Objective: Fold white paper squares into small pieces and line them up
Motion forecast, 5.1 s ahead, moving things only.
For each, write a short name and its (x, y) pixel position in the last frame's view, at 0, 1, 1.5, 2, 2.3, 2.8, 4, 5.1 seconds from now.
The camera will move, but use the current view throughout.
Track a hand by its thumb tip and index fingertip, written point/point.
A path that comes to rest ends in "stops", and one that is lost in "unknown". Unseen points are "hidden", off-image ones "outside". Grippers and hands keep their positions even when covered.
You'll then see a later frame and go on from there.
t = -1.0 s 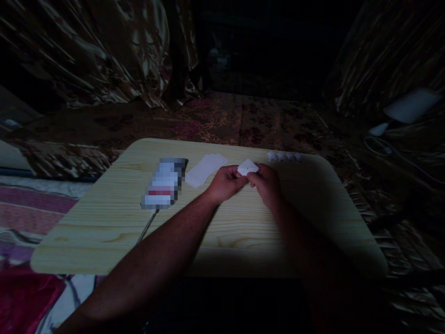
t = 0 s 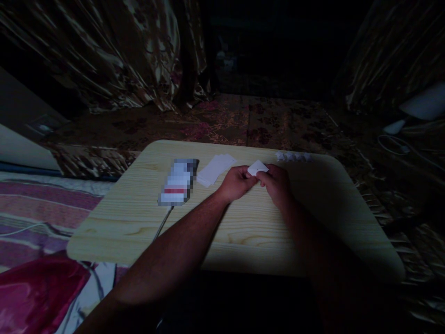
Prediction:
folded white paper: (257, 168) (256, 167) (256, 167) (254, 167) (255, 167) (254, 167) (257, 168) (251, 175)
left hand: (260, 180)/(252, 182) (258, 179)/(250, 180) (258, 177)/(250, 179) (258, 177)/(250, 179) (258, 177)/(250, 180) (257, 178)/(251, 180) (259, 182)/(252, 182) (252, 167)/(248, 172)

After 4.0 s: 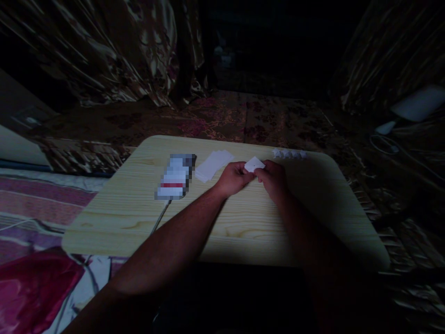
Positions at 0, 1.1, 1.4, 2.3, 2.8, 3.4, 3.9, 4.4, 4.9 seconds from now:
folded white paper: (254, 164) (249, 171) (248, 173) (251, 179) (253, 179) stops
left hand: (256, 177)/(250, 178) (250, 163)/(246, 168) (251, 164)/(246, 169) (255, 170)/(251, 175) (254, 177)/(252, 175) (256, 176)/(253, 174) (258, 176)/(253, 174) (257, 177)/(252, 173) (255, 170)/(252, 176)
right hand: (257, 171)/(258, 175) (257, 167)/(257, 166) (256, 170)/(255, 166) (254, 172)/(256, 174) stops

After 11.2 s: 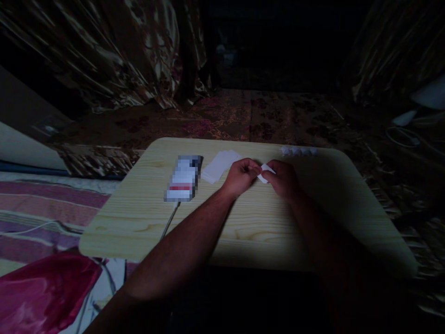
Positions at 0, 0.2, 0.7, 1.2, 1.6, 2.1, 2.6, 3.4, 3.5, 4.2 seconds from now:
folded white paper: (266, 172) (264, 173) (263, 173) (266, 170) (266, 170) (266, 169) (262, 162) (257, 162) stops
left hand: (262, 171)/(259, 173) (260, 171)/(258, 172) (260, 172)/(258, 173) (261, 170)/(258, 172) (263, 171)/(259, 174) (263, 169)/(258, 173) (259, 163)/(255, 167) (260, 168)/(256, 164) stops
right hand: (262, 173)/(265, 177) (261, 173)/(263, 177) (261, 174)/(262, 177) (262, 170)/(264, 174) (264, 171)/(264, 175) (263, 170)/(264, 174) (266, 166)/(268, 173) (264, 166)/(267, 166) stops

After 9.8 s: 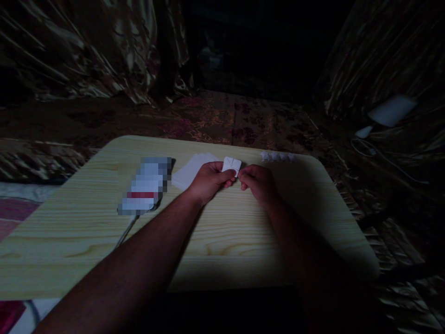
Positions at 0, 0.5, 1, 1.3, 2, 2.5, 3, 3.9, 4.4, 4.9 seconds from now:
left hand: (238, 173)/(235, 174) (238, 175)/(235, 176) (238, 175)/(235, 176) (238, 176)/(236, 177) (239, 177)/(236, 178) (238, 178)/(236, 178) (238, 179)/(237, 180) (240, 180)/(238, 181) (242, 183)/(239, 183) (244, 185)/(238, 185)

